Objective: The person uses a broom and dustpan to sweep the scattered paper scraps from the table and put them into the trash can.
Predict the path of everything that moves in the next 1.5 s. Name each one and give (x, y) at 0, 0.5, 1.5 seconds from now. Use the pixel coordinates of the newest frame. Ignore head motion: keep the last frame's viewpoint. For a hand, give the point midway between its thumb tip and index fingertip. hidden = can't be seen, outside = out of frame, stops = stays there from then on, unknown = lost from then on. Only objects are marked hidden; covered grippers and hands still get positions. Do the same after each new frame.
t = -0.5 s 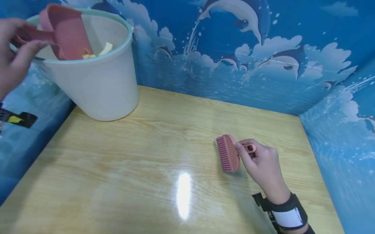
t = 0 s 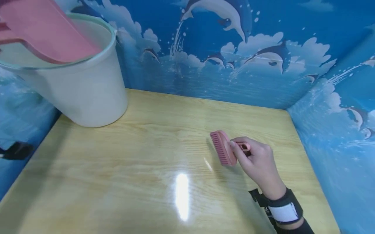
small pink hand broom: (224, 148) (231, 149) (237, 153)
right hand: (231, 143) (237, 147) (247, 165)

